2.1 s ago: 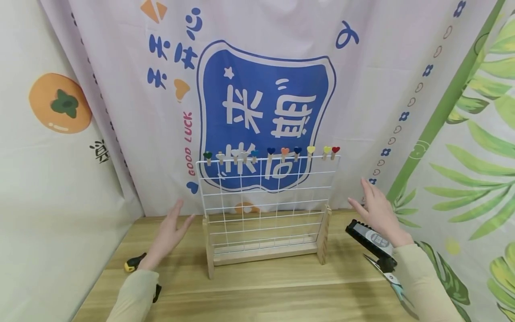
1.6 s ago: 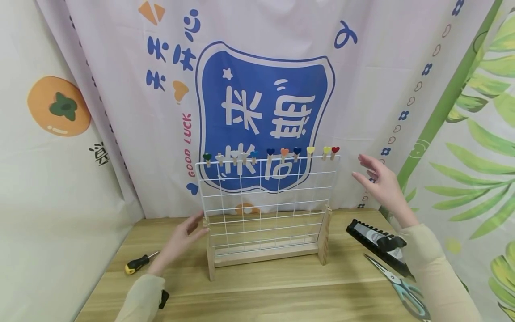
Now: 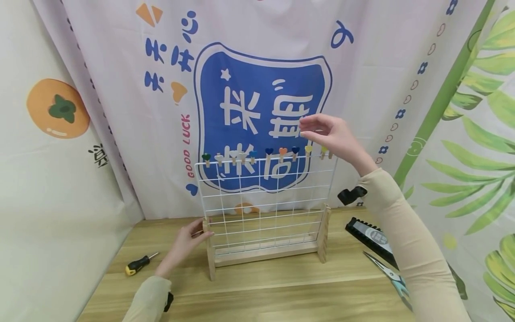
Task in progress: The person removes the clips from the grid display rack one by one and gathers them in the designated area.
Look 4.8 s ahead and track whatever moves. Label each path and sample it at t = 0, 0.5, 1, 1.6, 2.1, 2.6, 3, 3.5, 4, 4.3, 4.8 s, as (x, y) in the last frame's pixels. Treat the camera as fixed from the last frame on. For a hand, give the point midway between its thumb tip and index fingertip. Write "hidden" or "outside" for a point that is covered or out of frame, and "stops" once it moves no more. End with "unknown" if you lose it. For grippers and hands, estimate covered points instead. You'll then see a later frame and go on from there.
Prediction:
right hand: (294, 129) (259, 131) (230, 140) (203, 144) (198, 156) (197, 158) (198, 157) (200, 154) (200, 151) (201, 146) (208, 155)

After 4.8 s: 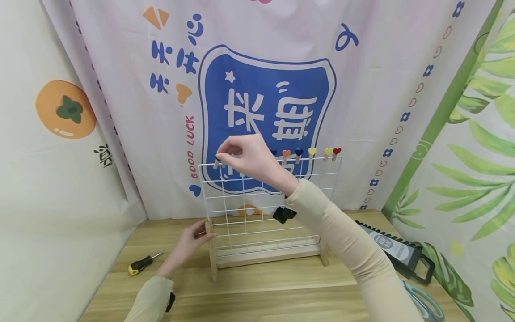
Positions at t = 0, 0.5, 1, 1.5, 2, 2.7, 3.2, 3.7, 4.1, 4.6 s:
green heart clip: (217, 162) (232, 201) (243, 247) (249, 283) (251, 306) stops
right hand: (212, 156) (225, 197) (235, 242) (241, 279) (244, 298) (244, 297) (242, 261) (234, 198) (227, 160) (216, 158)

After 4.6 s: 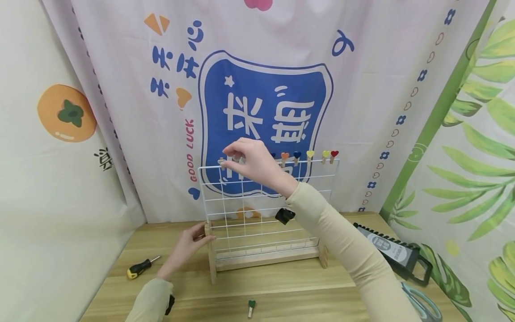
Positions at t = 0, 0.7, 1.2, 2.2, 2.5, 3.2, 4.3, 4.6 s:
white heart clip: (223, 164) (223, 164) (223, 164) (223, 164) (225, 160) (237, 193) (260, 299) (260, 305)
right hand: (216, 160) (213, 161) (213, 162) (215, 159) (216, 156) (229, 190) (251, 293) (251, 298)

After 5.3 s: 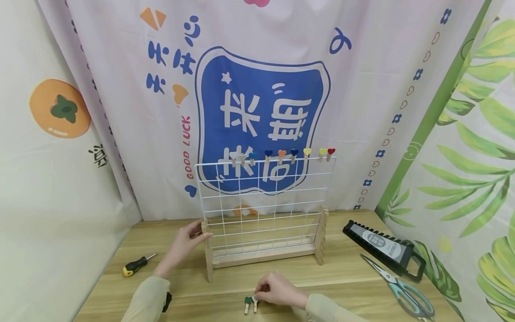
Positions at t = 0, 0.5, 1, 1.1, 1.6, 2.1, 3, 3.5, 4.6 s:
white heart clip: (234, 159) (234, 159) (234, 159) (234, 159) (234, 159) (234, 159) (233, 158) (233, 158) (255, 225)
right hand: (248, 296) (249, 253) (248, 174) (246, 162) (229, 151) (224, 156) (223, 154) (223, 154) (246, 223)

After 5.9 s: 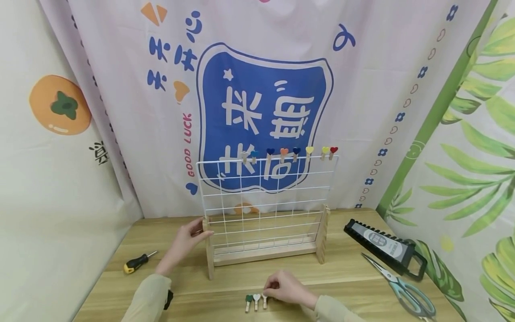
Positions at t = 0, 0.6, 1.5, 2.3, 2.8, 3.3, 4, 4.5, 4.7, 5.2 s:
white heart clip: (245, 157) (245, 157) (245, 157) (245, 156) (245, 153) (258, 169) (274, 255) (275, 293) (274, 297) (274, 297)
right hand: (257, 293) (258, 266) (244, 152) (235, 156) (236, 150) (251, 167) (265, 253) (268, 286) (266, 291) (265, 292)

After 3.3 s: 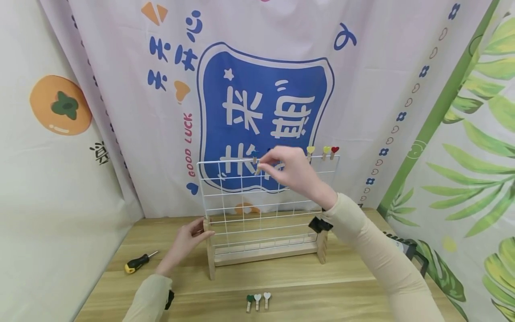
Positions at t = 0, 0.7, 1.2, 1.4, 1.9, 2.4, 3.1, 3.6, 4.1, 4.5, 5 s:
white heart clip: (258, 169) (274, 255) (276, 293) (275, 297) stops
right hand: (252, 167) (266, 253) (268, 286) (267, 291) (266, 292) (267, 291) (268, 268) (263, 188) (255, 148) (248, 153) (246, 153)

